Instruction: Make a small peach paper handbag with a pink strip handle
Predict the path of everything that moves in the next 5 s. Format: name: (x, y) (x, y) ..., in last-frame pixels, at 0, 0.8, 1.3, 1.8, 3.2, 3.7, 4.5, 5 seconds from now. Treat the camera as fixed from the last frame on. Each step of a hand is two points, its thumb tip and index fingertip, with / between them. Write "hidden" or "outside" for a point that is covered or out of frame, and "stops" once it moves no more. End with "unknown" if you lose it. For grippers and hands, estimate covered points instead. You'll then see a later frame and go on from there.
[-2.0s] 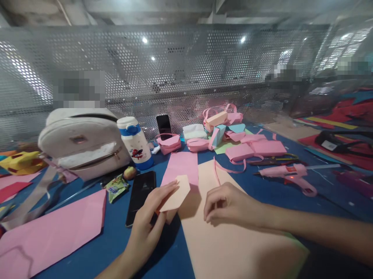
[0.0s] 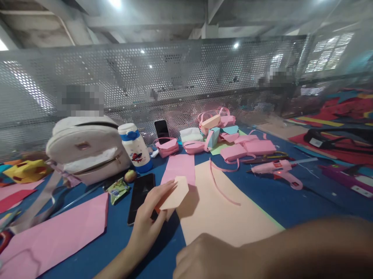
peach paper handbag: (175, 195) (201, 199) (208, 211) (214, 211) (211, 201) (216, 210) (217, 211) (202, 201)
left hand: (166, 201)/(175, 185) (185, 176)/(192, 176) (200, 185)/(198, 204) (202, 195)/(202, 215) (188, 194)/(203, 194) (208, 227)/(220, 214) (207, 223)/(213, 208) (194, 210)/(206, 203)
right hand: outside (218, 186)/(210, 181) (210, 187)/(216, 195) (214, 192)/(220, 198) (223, 185)/(214, 189) (221, 207)/(212, 205) (219, 211)/(208, 199) (217, 194)/(208, 193)

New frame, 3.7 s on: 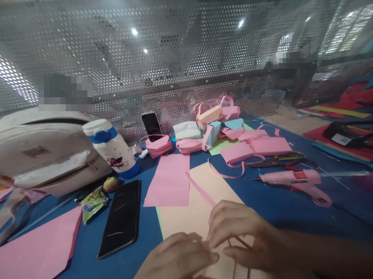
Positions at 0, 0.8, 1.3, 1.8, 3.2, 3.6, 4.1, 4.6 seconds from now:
peach paper handbag: (214, 260) (215, 260) (194, 237) (196, 221) (192, 222) (193, 224) (188, 218) (188, 225)
pink paper strip: (204, 195) (204, 195) (204, 195) (204, 195) (204, 195) (204, 195) (204, 195) (223, 219)
left hand: outside/(220, 270) outside/(209, 253) (181, 259)/(200, 241) (184, 261)/(202, 237) (183, 247)/(198, 224) (183, 248)/(186, 208) (180, 230)/(182, 198) (171, 229)/(180, 217)
right hand: (223, 258)/(208, 252) (219, 265)/(204, 231) (216, 224)/(204, 223) (215, 213)/(196, 200) (211, 224)/(210, 225) (213, 229)/(205, 211) (217, 213)/(205, 194) (220, 200)/(213, 195)

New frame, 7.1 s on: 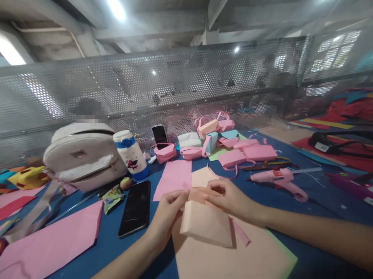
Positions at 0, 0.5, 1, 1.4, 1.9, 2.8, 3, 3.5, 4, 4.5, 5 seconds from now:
peach paper handbag: (207, 219) (184, 233) (192, 242) (186, 246) (189, 250) (192, 249) (200, 243) (204, 237) (201, 229) (204, 226) (201, 221)
pink paper strip: (236, 228) (215, 270) outside outside outside (204, 214) (208, 213) outside (201, 207) (199, 200) (195, 199)
left hand: (194, 190)/(197, 200) (192, 202)/(182, 207) (201, 207)/(186, 210) (195, 205)/(183, 215) (199, 210)/(186, 216) (206, 214)/(195, 215) (199, 202)/(201, 204) (219, 274)/(220, 270) (215, 262)/(217, 256) (205, 245)/(212, 236) (208, 241)/(213, 233)
right hand: (201, 196)/(217, 200) (206, 225)/(200, 219) (204, 201)/(203, 221) outside (226, 278)/outside (204, 213)/(199, 208) (209, 215)/(201, 208) (206, 208)/(201, 215) (203, 209)/(198, 211) (201, 205)/(198, 207) (195, 204)/(194, 206)

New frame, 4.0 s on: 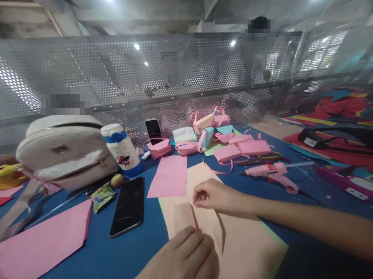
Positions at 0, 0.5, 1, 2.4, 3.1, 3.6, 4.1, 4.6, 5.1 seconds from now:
peach paper handbag: (197, 225) (200, 222) (197, 216) (199, 225) (209, 231) stops
pink paper strip: (198, 203) (197, 199) (192, 198) (208, 257) (226, 258) (224, 259) (229, 257) stops
left hand: (211, 257)/(213, 251) (202, 241)/(208, 231) (205, 237)/(210, 228) (191, 237)/(193, 225) (200, 248)/(212, 232) (194, 255)/(211, 230) (179, 252)/(210, 231) (178, 247)/(209, 227) (183, 247)/(209, 229)
right hand: (199, 204)/(194, 206) (197, 201)/(194, 202) (191, 199)/(189, 201) (194, 198)/(193, 200) (196, 200)/(194, 202) (196, 197)/(194, 199) (195, 199)/(195, 201) (194, 199)/(196, 200) (197, 201)/(197, 205)

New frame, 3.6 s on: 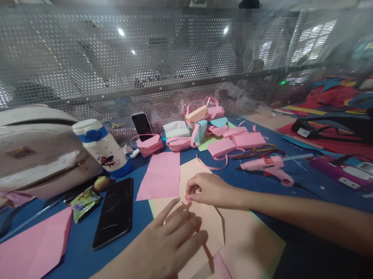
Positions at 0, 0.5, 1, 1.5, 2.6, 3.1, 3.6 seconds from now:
left hand: (188, 263)/(206, 234) (171, 262)/(205, 235) (170, 256)/(204, 230) (175, 257)/(204, 233) (181, 260)/(203, 232) (180, 254)/(201, 229) (177, 256)/(202, 235)
right hand: (189, 198)/(188, 200) (188, 200)/(188, 202) (187, 200)/(189, 200) (191, 202)/(190, 206) (193, 205)/(190, 206) (204, 203)/(204, 208) unknown

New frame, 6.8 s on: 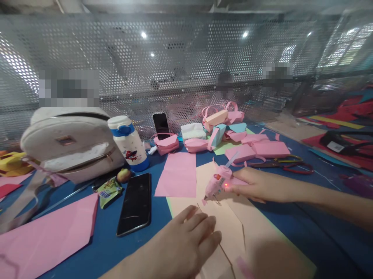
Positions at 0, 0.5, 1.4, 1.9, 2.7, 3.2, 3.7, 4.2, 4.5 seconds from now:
left hand: (206, 261)/(224, 236) (207, 259)/(222, 235) (211, 260)/(221, 235) (210, 260)/(221, 235) (213, 263)/(220, 235) (214, 262)/(221, 235) (214, 259)/(220, 234) stops
right hand: (224, 186)/(236, 194) (224, 184)/(239, 192) (226, 189)/(241, 199) (224, 192)/(234, 201) (225, 189)/(243, 198) (226, 190)/(243, 198) (227, 188)/(236, 197) stops

